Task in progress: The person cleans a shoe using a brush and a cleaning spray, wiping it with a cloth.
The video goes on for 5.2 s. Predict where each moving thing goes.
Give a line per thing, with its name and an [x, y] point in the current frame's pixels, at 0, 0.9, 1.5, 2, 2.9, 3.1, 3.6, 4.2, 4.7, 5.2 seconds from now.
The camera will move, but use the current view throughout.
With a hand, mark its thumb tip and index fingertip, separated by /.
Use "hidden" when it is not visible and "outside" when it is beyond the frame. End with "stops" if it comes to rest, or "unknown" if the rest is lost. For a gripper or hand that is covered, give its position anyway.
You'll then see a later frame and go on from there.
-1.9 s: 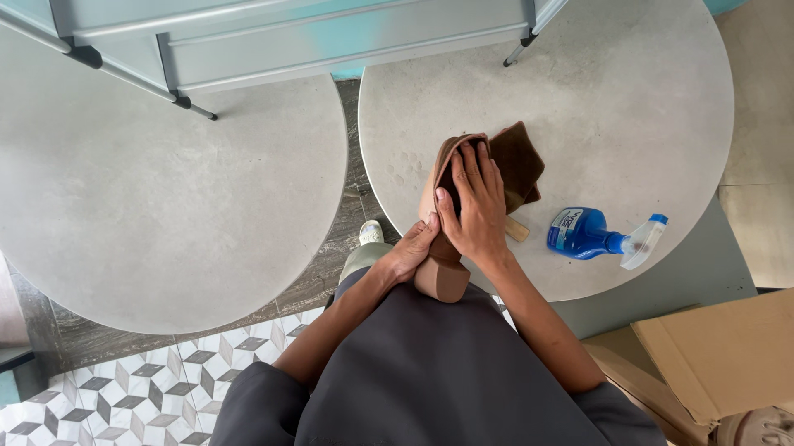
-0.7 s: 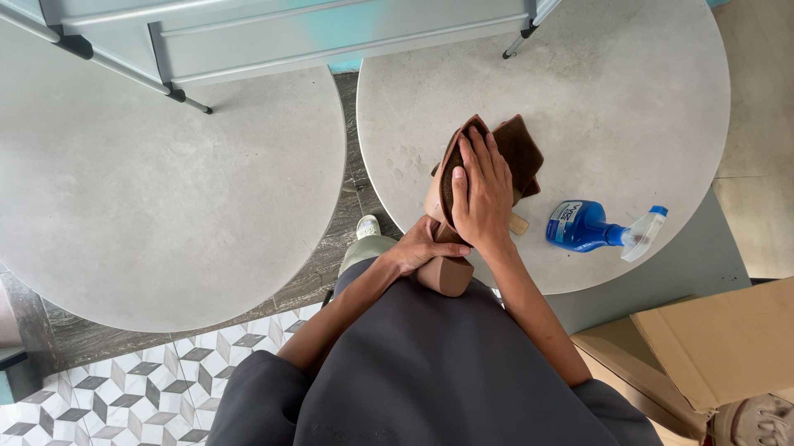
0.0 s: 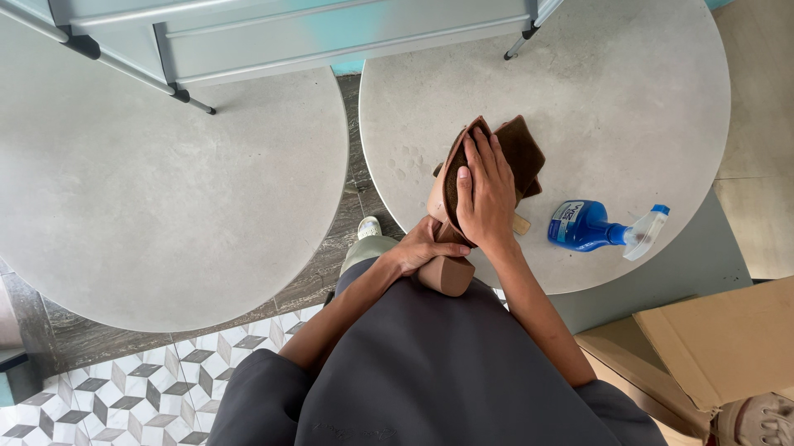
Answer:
tan block-heel sandal: [445, 229] [445, 233] [443, 222] [455, 214] [444, 225] [445, 227] [440, 215] [430, 273] [423, 240] [422, 273]
brown cloth: [509, 161] [505, 163] [505, 166] [512, 176] [482, 162] [486, 162] [556, 131] [436, 182] stops
left hand: [467, 254]/[467, 223] [463, 252]/[466, 218] [456, 255]/[462, 227] [451, 255]/[454, 223] [438, 262]/[444, 240] [439, 265]/[449, 242] [439, 251]/[445, 223] [435, 254]/[438, 228] [429, 262]/[432, 239] [427, 256]/[434, 237]
right hand: [464, 169]/[470, 135] [434, 190]/[466, 144] [467, 164]/[463, 140] [555, 148]/[538, 138] [456, 166]/[458, 142] [490, 151]/[477, 149] [633, 189]/[639, 141] [424, 203]/[466, 144] [469, 153]/[479, 145] [411, 186]/[433, 148]

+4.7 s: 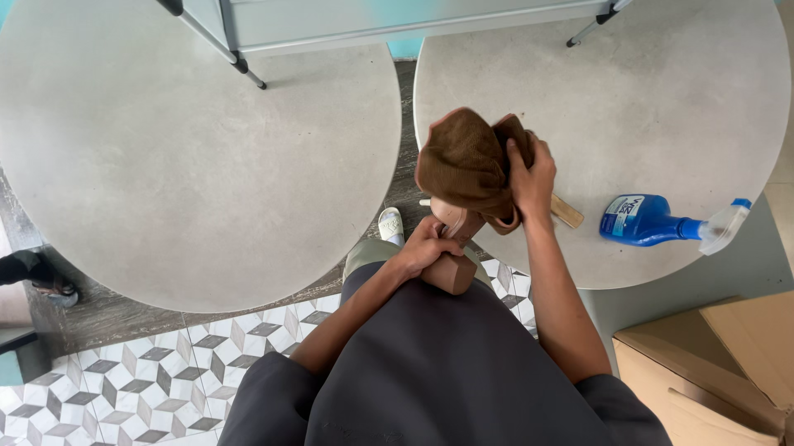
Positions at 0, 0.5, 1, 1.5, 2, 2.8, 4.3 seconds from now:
tan block-heel sandal: [455, 228] [453, 260] [465, 209] [465, 262] [502, 215] [524, 194] [533, 241]
brown cloth: [471, 165] [478, 163] [516, 149] [502, 168] [545, 168] [555, 172] [572, 147]
left hand: [460, 250]/[463, 228] [459, 244]/[466, 226] [459, 245]/[467, 228] [475, 245]/[484, 227] [496, 251]/[503, 229] [527, 228]/[532, 202] [546, 233]/[544, 189]
right hand: [513, 142]/[520, 135] [458, 169]/[483, 131] [552, 120]/[543, 114] [489, 180]/[528, 137] [562, 154]/[563, 144] [574, 157]/[567, 157] [563, 157]/[603, 121]

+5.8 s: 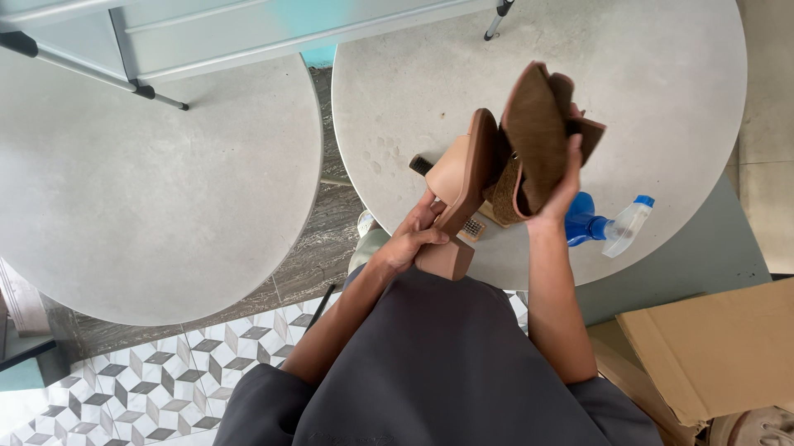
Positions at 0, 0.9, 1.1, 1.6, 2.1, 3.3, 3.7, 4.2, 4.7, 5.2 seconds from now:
tan block-heel sandal: [458, 192] [449, 185] [448, 163] [447, 148] [450, 207] [483, 196] [482, 177] [480, 173] [485, 169] [484, 168]
brown cloth: [541, 139] [544, 104] stops
blue spray bottle: [598, 224] [598, 224] [598, 224] [598, 224] [598, 224] [568, 222] [525, 229] [532, 234] [545, 222] [545, 226]
left hand: [444, 241]/[449, 176] [439, 222]/[446, 190] [441, 199]/[442, 170] [443, 199]/[445, 185] [457, 217]/[453, 173] [500, 168]/[484, 149] [497, 147]/[484, 142] [495, 148]/[476, 137] [492, 145]/[484, 141] [493, 148]/[484, 137]
right hand: [577, 139]/[570, 106] [519, 139]/[580, 105] [484, 197]/[480, 171] [468, 203]/[484, 158] [484, 221]/[472, 169] [562, 217]/[628, 211] [507, 204]/[519, 214] [508, 213]/[519, 220] [519, 197]/[532, 210] [514, 204]/[523, 216]

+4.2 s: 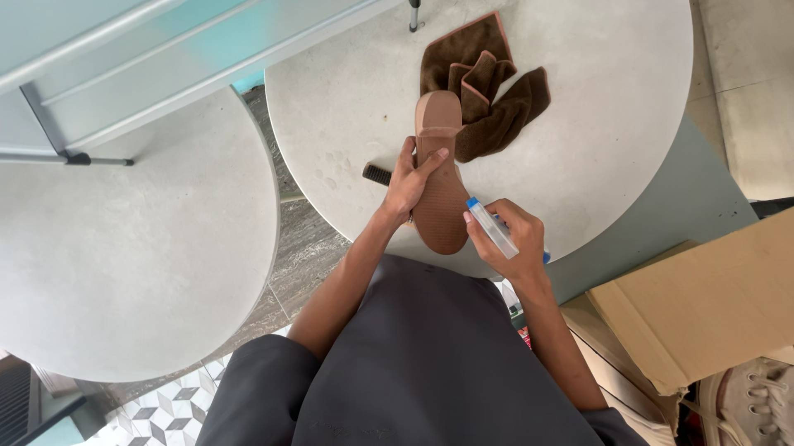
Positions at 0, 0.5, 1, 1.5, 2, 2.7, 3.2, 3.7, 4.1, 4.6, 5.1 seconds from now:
tan block-heel sandal: [439, 176] [443, 171] [441, 171] [438, 183] [404, 202] [386, 209] [382, 207] [398, 214] [401, 218] [401, 223] [411, 221]
blue spray bottle: [496, 232] [505, 217] [505, 223] [500, 220] [545, 192] [533, 210] stops
long wooden brush: [381, 176] [381, 176] [381, 176] [381, 176] [381, 176] [429, 197] [431, 219] [418, 225] [430, 227] [438, 223] [426, 227]
left hand: [444, 150]/[428, 139] [440, 148]/[436, 142] [442, 151]/[435, 139] [429, 158]/[432, 146] [382, 179]/[378, 169] [362, 189]/[362, 179] [339, 184]/[364, 169] [339, 195]/[389, 178] [344, 200]/[393, 179] [348, 206]/[402, 187] [356, 201]/[404, 182]
right hand: [469, 215]/[483, 219] [476, 196]/[494, 205] [472, 204]/[486, 213] [469, 205]/[480, 204] [526, 175]/[579, 154] [441, 200]/[439, 176] [451, 220]/[457, 198] [426, 218]/[449, 205] [440, 219]/[462, 207] [447, 215]/[467, 209] [428, 218]/[459, 215]

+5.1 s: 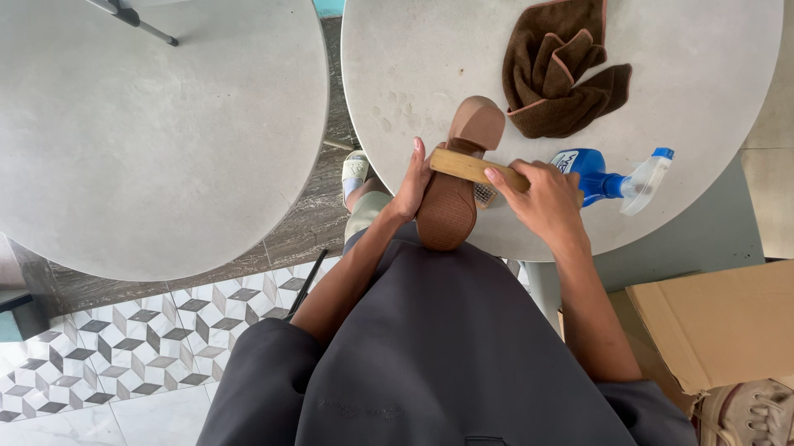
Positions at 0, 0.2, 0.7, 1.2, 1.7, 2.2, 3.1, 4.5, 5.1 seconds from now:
long wooden brush: [494, 175] [509, 184] [497, 198] [484, 185] [507, 176] [515, 176] [483, 189] [500, 191] [499, 185]
left hand: [415, 140]/[456, 143] [399, 144]/[443, 141] [403, 142]/[444, 143] [412, 138]/[454, 143] [402, 146]/[448, 146] [418, 152]/[454, 147] [411, 140]/[443, 141] [426, 167]/[452, 156] [461, 199]/[455, 158]
right hand: [487, 174]/[510, 184] [503, 188]/[525, 199] [490, 199]/[510, 212] [477, 186]/[502, 200] [502, 178]/[523, 190] [508, 176]/[530, 185] [475, 190]/[500, 204] [495, 192]/[516, 202] [487, 191]/[514, 191]

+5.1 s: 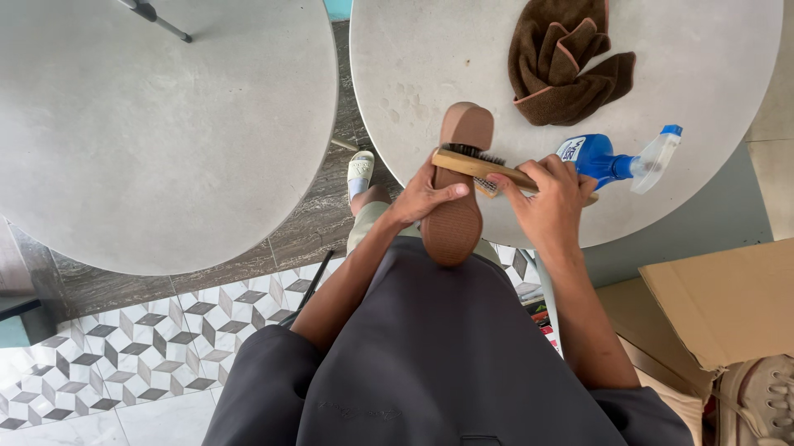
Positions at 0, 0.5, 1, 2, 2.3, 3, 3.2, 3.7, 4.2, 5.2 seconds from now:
tan block-heel sandal: [455, 183] [445, 179] [442, 175] [446, 186] [454, 188] [435, 173] [439, 175] stops
long wooden brush: [502, 173] [505, 183] [495, 189] [495, 179] [486, 179] [502, 195] [480, 171] [484, 169] [500, 176] [480, 180]
left hand: [463, 190]/[456, 150] [453, 195]/[445, 147] [452, 194]/[438, 137] [457, 203]/[451, 152] [466, 207]/[458, 155] [444, 175]/[433, 133] [451, 179]/[443, 139] [456, 183]/[447, 143] [453, 176]/[440, 140] [451, 178]/[447, 157]
right hand: [490, 181]/[517, 181] [499, 184]/[525, 205] [488, 192]/[513, 206] [487, 182]/[516, 196] [479, 183]/[506, 195] [504, 199]/[514, 213] [488, 181]/[493, 192] [494, 181]/[493, 197] [511, 188]/[497, 190] [481, 198]/[486, 165]

